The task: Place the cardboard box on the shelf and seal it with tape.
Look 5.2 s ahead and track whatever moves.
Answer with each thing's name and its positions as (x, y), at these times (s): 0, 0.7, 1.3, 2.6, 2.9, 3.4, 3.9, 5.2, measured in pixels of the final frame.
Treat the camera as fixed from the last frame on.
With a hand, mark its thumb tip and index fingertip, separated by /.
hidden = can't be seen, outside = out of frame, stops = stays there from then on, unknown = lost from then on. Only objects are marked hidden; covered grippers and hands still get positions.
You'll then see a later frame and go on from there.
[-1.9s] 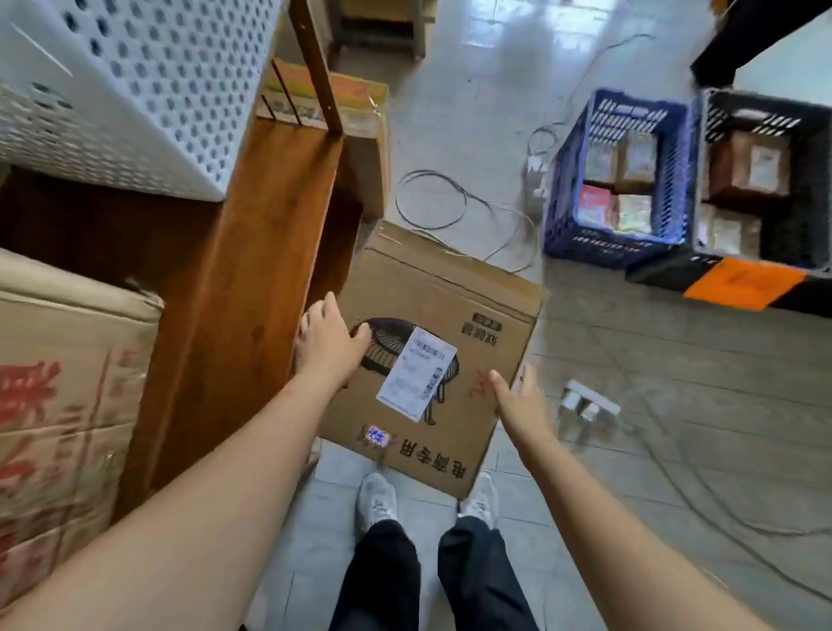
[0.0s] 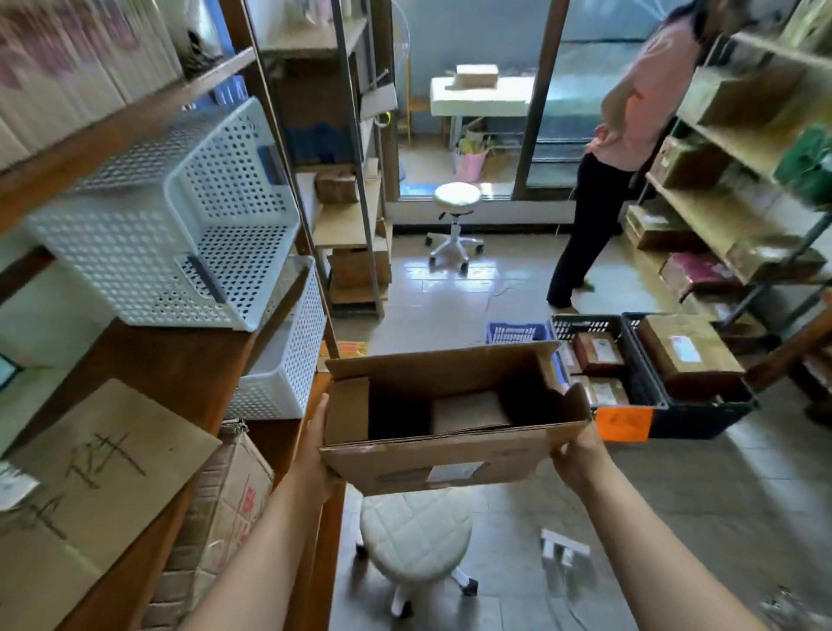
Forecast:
brown cardboard box with heater print: (455, 423) (525, 338) (552, 254) (450, 134) (453, 114) (454, 92) (439, 82) (394, 49)
left hand: (336, 400)/(363, 403) (420, 322)/(437, 330) (472, 237)/(494, 245) (403, 118)/(418, 128) (412, 104)/(425, 106) (422, 83)/(428, 86) (403, 78)/(413, 81) (368, 52)/(373, 53)
right hand: (559, 383)/(527, 383) (609, 294)/(583, 308) (623, 214)/(586, 245) (495, 109)/(477, 128) (495, 96)/(481, 105) (489, 69)/(477, 80) (461, 56)/(455, 75) (401, 34)/(398, 34)

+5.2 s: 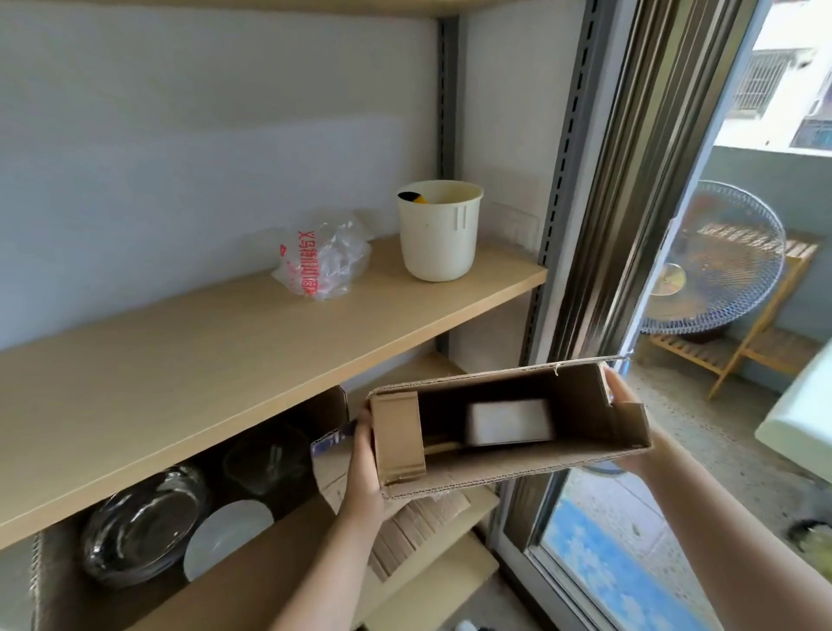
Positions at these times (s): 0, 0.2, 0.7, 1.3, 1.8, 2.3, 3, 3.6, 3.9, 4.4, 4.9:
brown cardboard box with heater print: (501, 427) (484, 407) (452, 372) (455, 358) (450, 375) (441, 411) (451, 418) (469, 436) (473, 458) (460, 454) (447, 447)
yellow-handled scissors: hidden hidden hidden hidden (443, 444) (519, 489) (561, 467) (561, 469) (558, 480) (545, 480) hidden
left hand: (372, 414)/(403, 416) (361, 396)/(376, 400) (348, 384)/(368, 386) (385, 380)/(390, 381) (394, 406)/(390, 404) (401, 471)/(388, 491) (551, 444)/(516, 445) (526, 434)/(525, 428) (519, 437)/(520, 429) (513, 440)/(511, 440) (499, 436)/(499, 438)
right hand: (581, 383)/(575, 374) (551, 358)/(543, 357) (499, 317)/(485, 320) (435, 434)/(420, 414) (456, 457)/(450, 441) (515, 477)/(515, 480) (530, 456)/(543, 452) (546, 443)/(549, 450) (546, 451)/(542, 458) (546, 440)/(539, 452) (507, 409)/(507, 392)

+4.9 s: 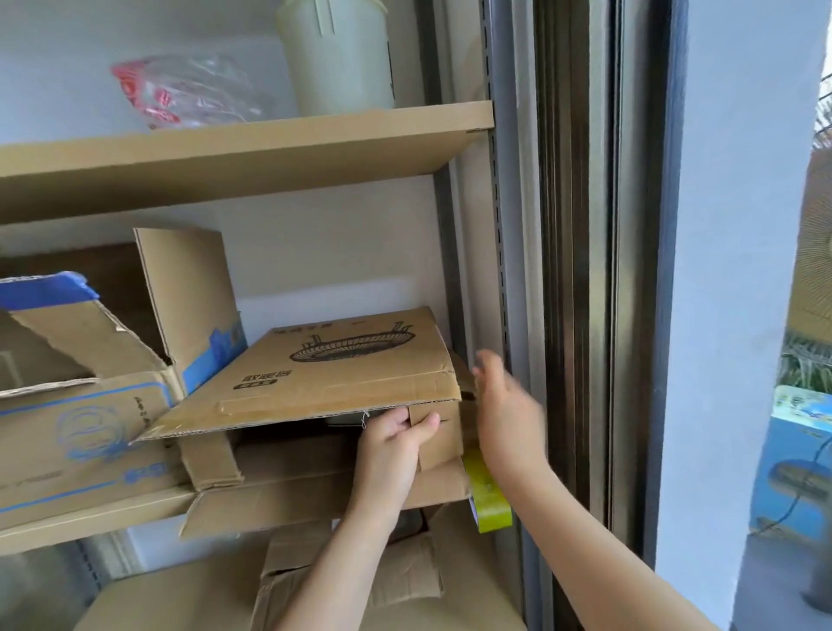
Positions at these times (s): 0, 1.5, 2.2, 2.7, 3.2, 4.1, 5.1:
yellow-green tape roll: (487, 494) (499, 487) (527, 523) (524, 505) (511, 476) (559, 480) (508, 420)
left hand: (436, 418)/(433, 421) (428, 415)/(415, 450) (388, 442)/(403, 452) (416, 494)/(437, 484) (402, 443)/(415, 441) (461, 455)/(472, 450) (452, 441)/(451, 458)
right hand: (477, 392)/(476, 359) (472, 423)/(476, 434) (488, 483)/(469, 484) (468, 501)/(447, 488) (454, 453)/(451, 448) (514, 449)/(511, 448) (493, 402)/(493, 412)

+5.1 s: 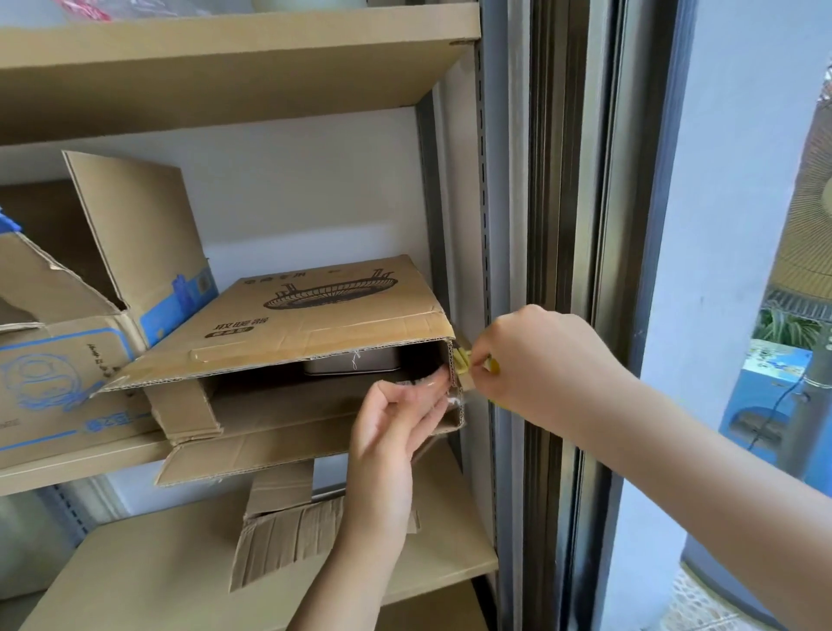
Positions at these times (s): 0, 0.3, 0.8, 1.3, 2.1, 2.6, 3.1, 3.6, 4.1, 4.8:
yellow-green tape roll: (487, 367) (479, 367) (478, 386) (473, 378) (466, 367) (459, 392) (490, 417) (485, 416) (482, 382) (489, 412)
left hand: (428, 386)/(426, 403) (412, 382)/(426, 393) (402, 374)/(416, 383) (421, 367)/(418, 354) (436, 371)/(441, 352) (412, 373)/(420, 389) (422, 382)/(438, 370) (403, 394)/(412, 422) (396, 402)/(415, 385) (429, 380)/(420, 369)
right hand: (472, 347)/(472, 358) (465, 343)/(463, 346) (459, 366)/(450, 364) (449, 364)/(440, 359) (436, 360)/(433, 357) (428, 424)/(440, 378) (462, 446)/(462, 422) (440, 421)/(484, 424) (441, 386)/(471, 386) (459, 368)/(482, 403)

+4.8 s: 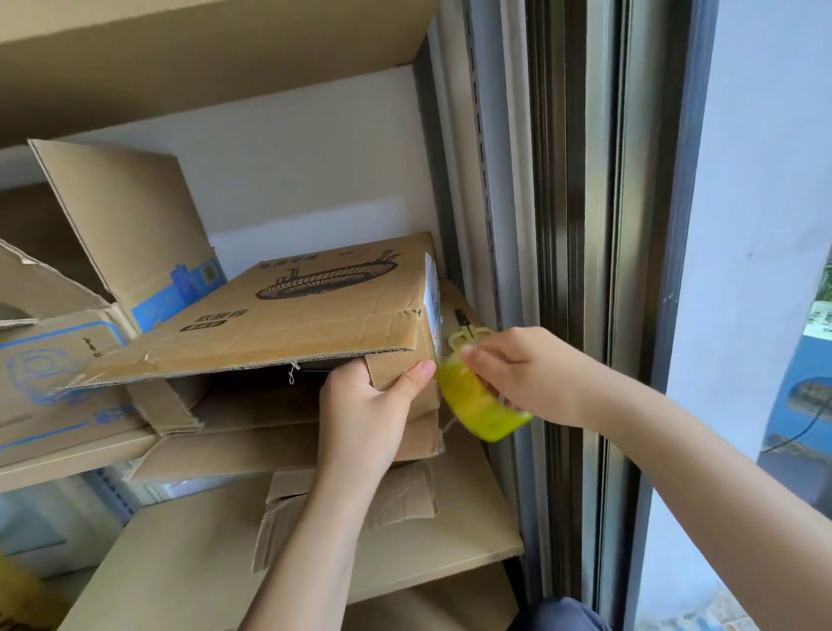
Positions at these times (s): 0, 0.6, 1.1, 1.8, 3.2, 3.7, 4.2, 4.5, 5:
brown cardboard box with heater print: (293, 338) (279, 343) (295, 350) (318, 330) (303, 346) stops
yellow-handled scissors: (465, 333) (477, 339) (486, 344) (488, 312) hidden hidden (573, 283) (478, 339) (414, 212)
yellow-green tape roll: (481, 396) (475, 425) (475, 425) (475, 425) (537, 400) (537, 394) (590, 563) (426, 590) (277, 529)
left hand: (427, 361)/(418, 350) (425, 362)/(415, 349) (445, 368)/(439, 353) (421, 360)/(408, 334) (548, 405)/(497, 370) (531, 393)/(491, 363) (575, 563)/(574, 483) (425, 577)/(430, 484) (274, 496)/(306, 425)
right hand: (459, 346)/(488, 384) (476, 321)/(469, 313) (482, 335)/(515, 374) (479, 323)/(484, 358) unknown

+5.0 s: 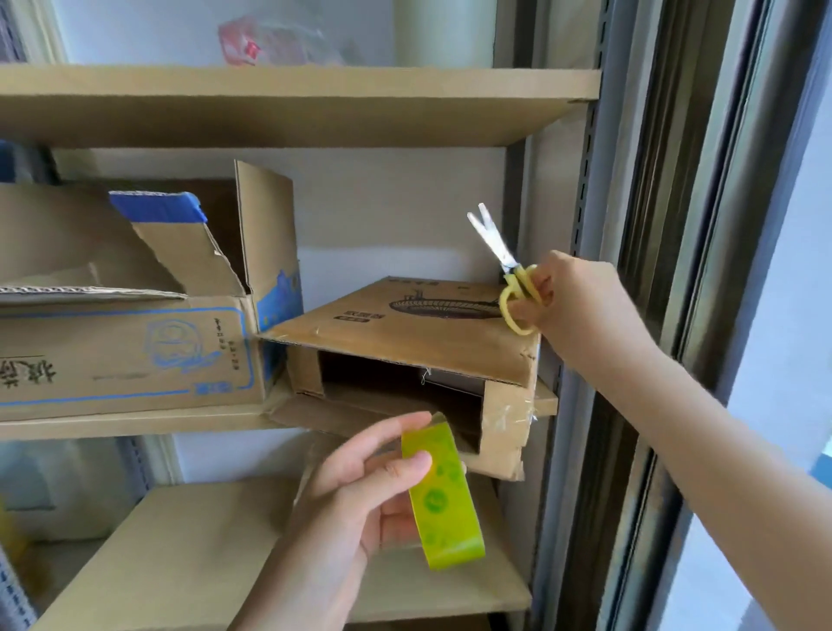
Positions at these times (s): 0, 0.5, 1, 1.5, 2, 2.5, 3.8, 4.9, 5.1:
brown cardboard box with heater print: (419, 358) (419, 358) (419, 358) (419, 358) (443, 345) (438, 336) (434, 346) (429, 336) (425, 336)
yellow-handled scissors: (511, 271) (484, 316) stops
yellow-green tape roll: (442, 494) (410, 469) (400, 484) (476, 469) (532, 435) (520, 417) (544, 396) (545, 393) (542, 380)
left hand: (427, 472)/(441, 425) (410, 457)/(418, 401) (442, 504)/(396, 392) (509, 483)/(478, 369) (568, 451)/(556, 392) (539, 434)/(517, 430) (553, 390)/(551, 369) (569, 395)/(552, 398) (562, 387)/(529, 399)
right hand: (514, 296)/(532, 291) (407, 405)/(421, 381) (412, 470)/(409, 467) (495, 462)/(495, 474) (574, 426)/(563, 426) (573, 406)/(560, 419) (574, 406)/(564, 417) (576, 387)/(568, 410) (586, 387)/(577, 409)

